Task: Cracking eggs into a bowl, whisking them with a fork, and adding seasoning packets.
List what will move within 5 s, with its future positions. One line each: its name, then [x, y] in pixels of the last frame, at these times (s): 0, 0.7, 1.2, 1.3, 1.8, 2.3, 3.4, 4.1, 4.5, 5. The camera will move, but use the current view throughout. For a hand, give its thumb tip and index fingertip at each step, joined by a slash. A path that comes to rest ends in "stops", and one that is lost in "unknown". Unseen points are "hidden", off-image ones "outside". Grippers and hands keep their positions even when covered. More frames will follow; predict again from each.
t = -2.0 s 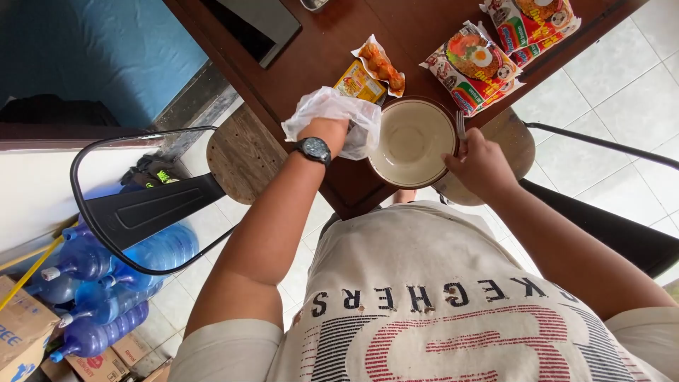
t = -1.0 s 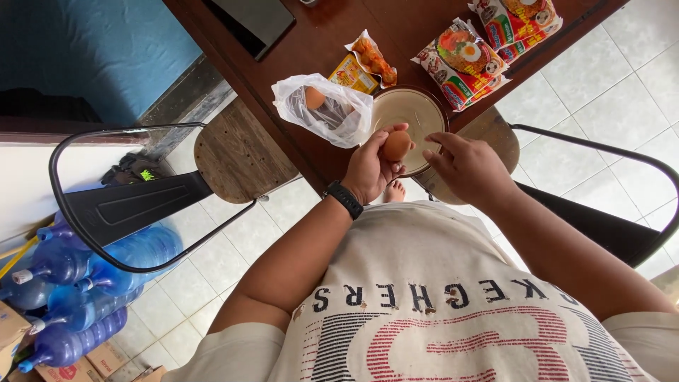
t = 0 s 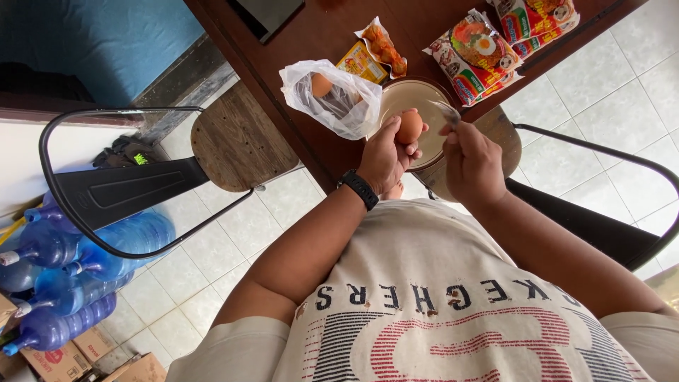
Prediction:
metal fork: [450, 116] [430, 126] [441, 98] [434, 101] [426, 94] [431, 87] [430, 89] [421, 98] [416, 106] [420, 108]
brown egg: [408, 126] [408, 129] [403, 129] [406, 128] [408, 121] [414, 118] [412, 119] [417, 113] [418, 117] [421, 120]
left hand: [398, 118]/[411, 109] [398, 120]/[411, 113] [397, 117]/[404, 113] [398, 117]/[400, 119] [414, 131]/[410, 103] [417, 127]/[416, 102] [412, 129]/[414, 101] [403, 133]/[412, 104] [396, 135]/[410, 112] [397, 136]/[413, 114]
right hand: [454, 135]/[442, 132] [437, 148]/[431, 146] [425, 130]/[423, 112] [417, 134]/[414, 114] [413, 130]/[414, 110] [416, 128]/[416, 108] [410, 129]/[412, 109] [420, 125]/[423, 108] [423, 127]/[422, 107] [428, 128]/[423, 105]

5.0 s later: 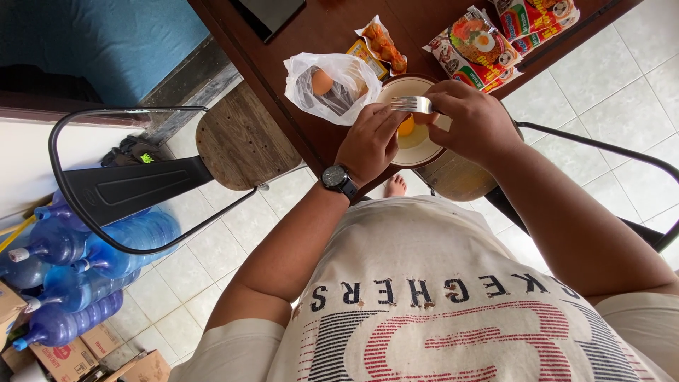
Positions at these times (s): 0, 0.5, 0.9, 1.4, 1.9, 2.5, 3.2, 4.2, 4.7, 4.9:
metal fork: [420, 105] [422, 111] [426, 71] [331, 94] [435, 98] [435, 103] [424, 109] [426, 108] [430, 83] [415, 78]
brown egg: [421, 117] [414, 129] [400, 88] [338, 107] stops
brown egg: [321, 82] [321, 82] [321, 82] hidden hidden [325, 84] [395, 116] [396, 110] [403, 118] [406, 115]
left hand: [398, 133]/[413, 111] [405, 140]/[405, 129] [314, 83]/[310, 64] [297, 95]/[296, 80] [338, 87]/[335, 94] [331, 94]/[318, 65] [380, 101]/[405, 102] [376, 95]/[404, 95] [394, 99]/[409, 105] [399, 94]/[398, 109]
right hand: [428, 125]/[423, 102] [414, 148]/[412, 114] [401, 111]/[405, 76] [345, 119]/[337, 90] [426, 124]/[433, 109] [450, 127]/[438, 116] [438, 138]/[425, 124] [440, 138]/[427, 125] [412, 123]/[432, 101] [413, 121]/[410, 102]

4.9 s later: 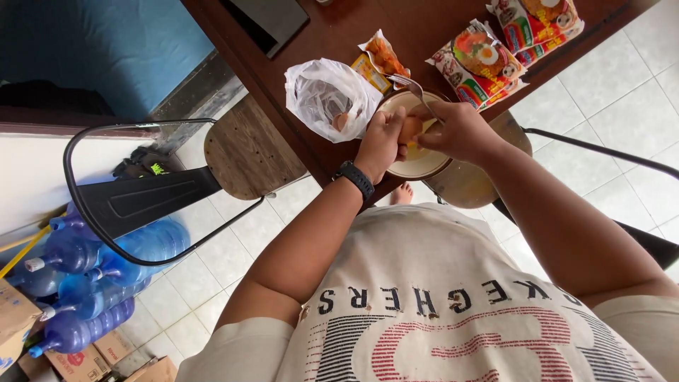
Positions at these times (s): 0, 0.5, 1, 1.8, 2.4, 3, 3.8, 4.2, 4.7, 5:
metal fork: [418, 92] [424, 85] [432, 85] [417, 88] [412, 88] [423, 108] [417, 96] [422, 88] [437, 84] [434, 112]
brown egg: [410, 128] [413, 125] [413, 125] [418, 123] [418, 122] [422, 121] [430, 120] [419, 124] [350, 102] hidden
left hand: [403, 107]/[402, 121] [414, 132]/[412, 108] [411, 133]/[413, 105] [416, 134]/[422, 111] [416, 134]/[420, 111] [407, 133]/[417, 109] [406, 132]/[422, 111] [419, 144]/[422, 107] [357, 115]/[351, 87] [328, 112]/[322, 109]
right hand: [416, 135]/[414, 116] [418, 136]/[417, 116] [418, 135]/[420, 116] [414, 134]/[417, 116] [417, 121]/[419, 118] [424, 132]/[422, 111] [430, 133]/[428, 105] [414, 136]/[424, 105] [420, 124]/[429, 108] [426, 145]/[428, 132]

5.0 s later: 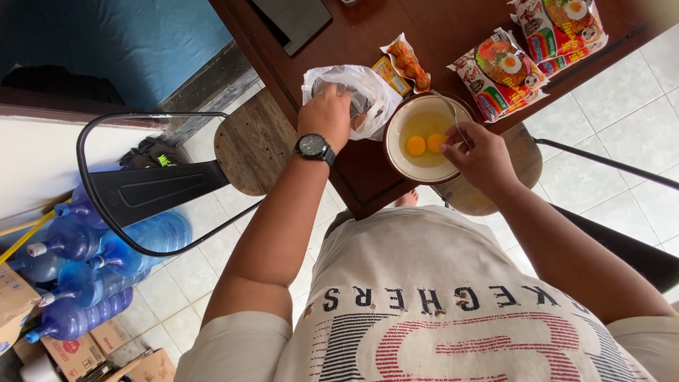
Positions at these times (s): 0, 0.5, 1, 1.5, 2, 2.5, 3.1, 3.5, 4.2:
metal fork: [455, 117] [474, 134] [490, 107] [483, 110] [474, 115] [476, 127] [480, 127] [488, 125] [449, 118]
brown egg: hidden hidden hidden hidden hidden hidden hidden [354, 102] [413, 133]
left hand: [348, 112]/[342, 107] [383, 109]/[376, 107] [383, 116]/[380, 102] [381, 117]/[376, 109] [383, 116]/[374, 101] [384, 112]/[381, 111] [380, 115]/[378, 114] [356, 112]/[364, 89] [409, 135]/[409, 115]
right hand: [445, 149]/[448, 136] [462, 155]/[466, 144] [471, 147]/[469, 124] [473, 138]/[465, 124] [459, 145]/[457, 136] [460, 155]/[459, 151] [461, 154]/[465, 154] [465, 145]/[477, 158] [460, 136]/[446, 135]

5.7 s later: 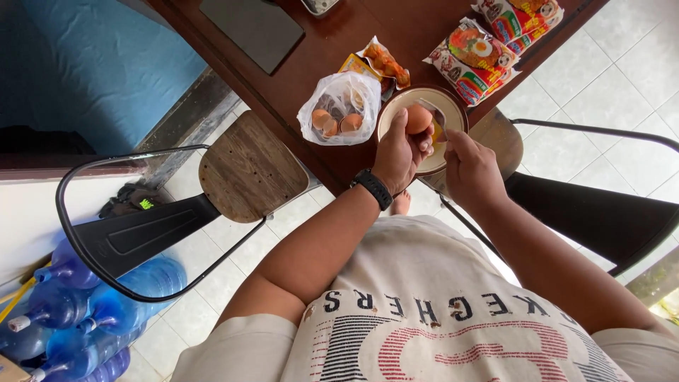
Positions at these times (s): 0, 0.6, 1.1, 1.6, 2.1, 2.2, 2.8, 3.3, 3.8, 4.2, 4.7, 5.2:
metal fork: [439, 120] [467, 121] [453, 90] [433, 93] [433, 96] [434, 103] [429, 103] [442, 101] [439, 81] [441, 94] [426, 112] [427, 120]
brown egg: [417, 119] [420, 115] [417, 121] [420, 123] [424, 125] [427, 124] [435, 119] [433, 119] [427, 116] [343, 107] stops
left hand: [403, 109]/[429, 117] [407, 112]/[427, 111] [405, 113]/[422, 111] [427, 130]/[417, 108] [426, 136]/[424, 110] [421, 137]/[427, 112] [415, 135]/[431, 115] [418, 132]/[428, 110] [429, 130]/[428, 100] [351, 116]/[345, 95] [343, 122]/[347, 97] [370, 127]/[374, 114]
right hand: [452, 148]/[441, 139] [469, 140]/[458, 136] [451, 119]/[453, 116] [428, 130]/[424, 111] [434, 131]/[430, 110] [437, 130]/[433, 109] [443, 131]/[436, 108] [440, 132]/[437, 106] [426, 123]/[433, 106] [455, 99]/[450, 95] [445, 103]/[440, 104] [440, 104]/[443, 111]

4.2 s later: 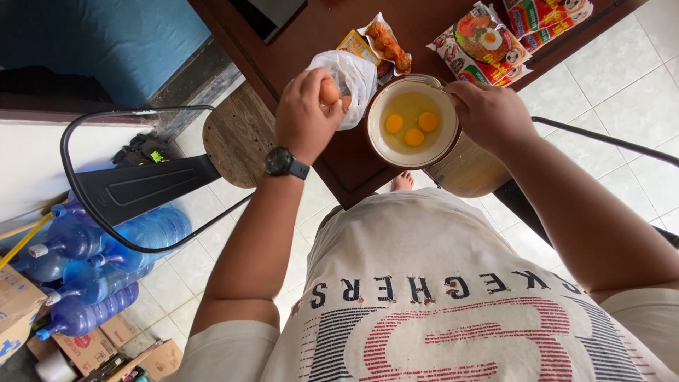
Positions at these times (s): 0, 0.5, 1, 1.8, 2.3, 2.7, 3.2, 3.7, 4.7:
metal fork: [437, 87] [423, 103] [423, 112] [428, 108] [431, 112] [430, 111] [429, 104] [434, 118] [440, 138]
left hand: [336, 102]/[330, 79] [333, 105]/[339, 79] [352, 116]/[357, 103] [403, 134]/[407, 120] [414, 129]/[408, 126] [412, 121]/[405, 119] [321, 92]/[321, 87] [337, 102]/[333, 92] outside
right hand: [451, 95]/[448, 89] [443, 97]/[440, 97] [438, 97]/[442, 104] [446, 91]/[448, 96] [445, 97]/[445, 99] [446, 102]/[447, 98] [450, 111]/[450, 106] [451, 128]/[448, 118] [433, 155]/[435, 153]

